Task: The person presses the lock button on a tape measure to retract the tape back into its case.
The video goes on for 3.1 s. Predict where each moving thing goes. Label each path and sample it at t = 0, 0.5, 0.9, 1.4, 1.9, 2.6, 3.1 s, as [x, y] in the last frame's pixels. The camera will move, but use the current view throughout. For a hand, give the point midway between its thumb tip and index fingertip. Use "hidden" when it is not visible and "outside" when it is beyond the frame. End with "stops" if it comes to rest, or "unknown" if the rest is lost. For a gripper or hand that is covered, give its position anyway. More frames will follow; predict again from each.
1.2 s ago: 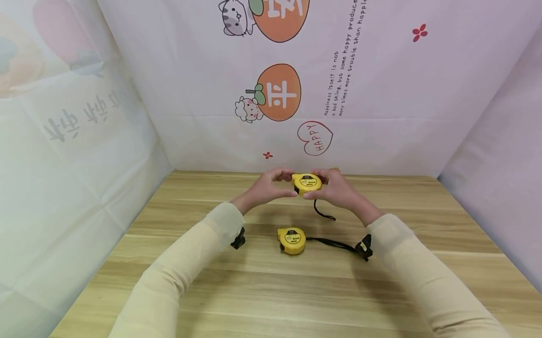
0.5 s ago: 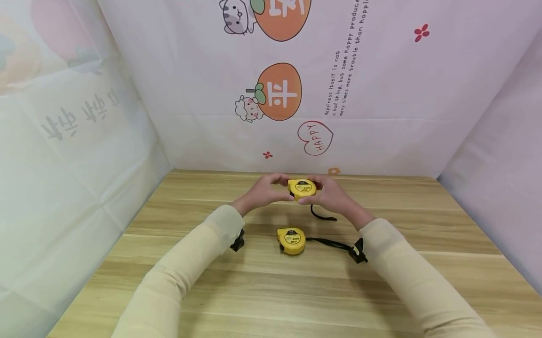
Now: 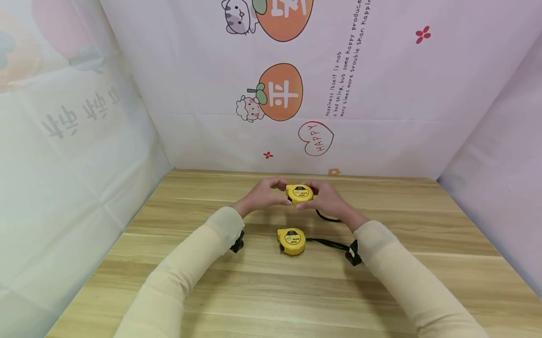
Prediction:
yellow tape measure: [300, 194] [298, 197] [298, 198] [297, 201] [296, 202] [294, 205] [294, 207]
left hand: [297, 195] [296, 197] [296, 199] [295, 202] [295, 203] [293, 206] [292, 207]

